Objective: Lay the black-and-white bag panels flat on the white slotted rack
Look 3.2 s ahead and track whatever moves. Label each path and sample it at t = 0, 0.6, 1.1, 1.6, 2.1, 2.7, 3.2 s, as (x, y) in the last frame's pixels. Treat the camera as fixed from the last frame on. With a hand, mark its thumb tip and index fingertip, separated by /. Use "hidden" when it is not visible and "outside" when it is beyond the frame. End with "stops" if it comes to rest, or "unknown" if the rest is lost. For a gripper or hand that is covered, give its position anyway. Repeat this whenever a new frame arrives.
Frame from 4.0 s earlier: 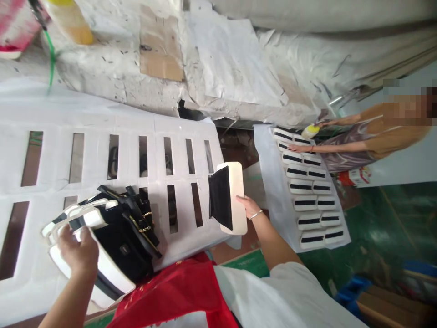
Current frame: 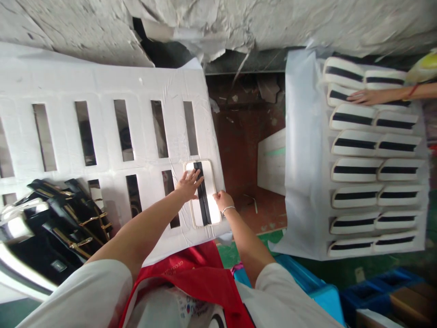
black-and-white bag panel: (203, 193) (204, 197) (205, 197) (203, 199) (205, 203) (205, 198) (203, 198)
left hand: (197, 197)/(203, 178) (199, 199)/(205, 180) (200, 191)/(202, 173) (200, 173)/(199, 163) (197, 169)/(196, 166) (201, 171)/(204, 167) (206, 195)/(210, 180)
right hand: (214, 196)/(216, 200) (217, 212)/(222, 217) (217, 215)/(219, 218) (215, 217)/(220, 221) (218, 223)/(222, 228) (216, 218)/(221, 224) (219, 222)/(230, 217)

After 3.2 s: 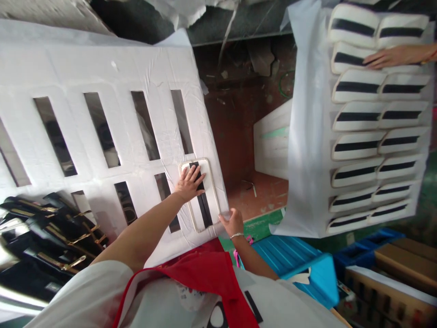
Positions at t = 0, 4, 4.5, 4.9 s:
black-and-white bag panel: (201, 194) (174, 202) stops
black-and-white bag panel: hidden (189, 229) (167, 207) (164, 207)
left hand: (203, 191)/(205, 174) (121, 255)/(118, 241) (126, 233)/(137, 222) (160, 221)/(160, 223)
right hand: (220, 215)/(230, 209) (191, 212)/(191, 215) (167, 196)/(171, 196) (168, 200)/(172, 195)

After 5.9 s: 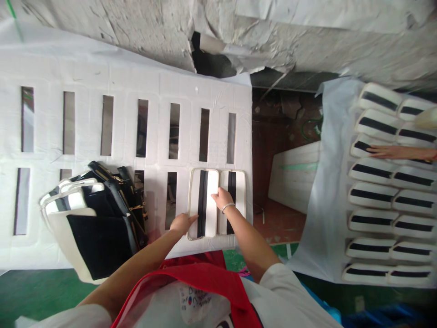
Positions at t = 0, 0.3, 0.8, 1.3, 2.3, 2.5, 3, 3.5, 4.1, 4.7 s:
black-and-white bag panel: (203, 203) (203, 202) (204, 202) (203, 199) (202, 199) (202, 199) (195, 201) (183, 204) stops
black-and-white bag panel: (94, 244) (94, 244) (94, 244) (94, 244) (94, 244) (94, 244) (94, 244) (85, 246) (57, 259) (156, 235)
left hand: (197, 215)/(191, 225) (195, 214)/(188, 213) (202, 216)/(206, 193) (205, 216)/(208, 195) (198, 230)/(201, 236) (198, 228)/(198, 240) (144, 232)/(147, 234) (84, 240)/(58, 241) (72, 268)/(108, 255) (155, 235)/(170, 229)
right hand: (213, 195)/(216, 196) (212, 194)/(216, 195) (211, 192)/(213, 191) (211, 191)/(218, 188) (195, 187)/(197, 175) (195, 187)/(197, 175) (196, 186)/(196, 173) (122, 254)/(122, 244) (61, 285)/(83, 261) (173, 217)/(181, 217)

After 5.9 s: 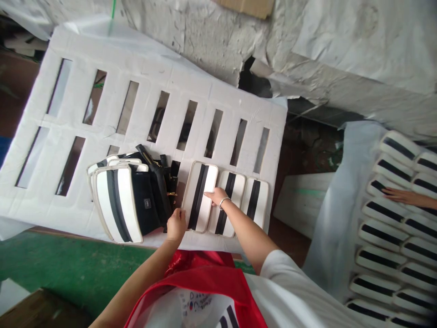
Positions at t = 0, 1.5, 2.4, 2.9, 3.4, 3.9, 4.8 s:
black-and-white bag panel: (123, 204) (133, 203) (272, 144) (271, 148) (270, 151) (270, 152) (264, 151)
left hand: (184, 212)/(184, 214) (115, 213)/(105, 209) (179, 193)/(174, 178) (231, 186)/(232, 178) (257, 175)/(255, 171) (258, 168)/(257, 174) (252, 167)/(251, 173)
right hand: (201, 196)/(209, 198) (162, 199)/(163, 194) (286, 144)/(278, 145) unknown

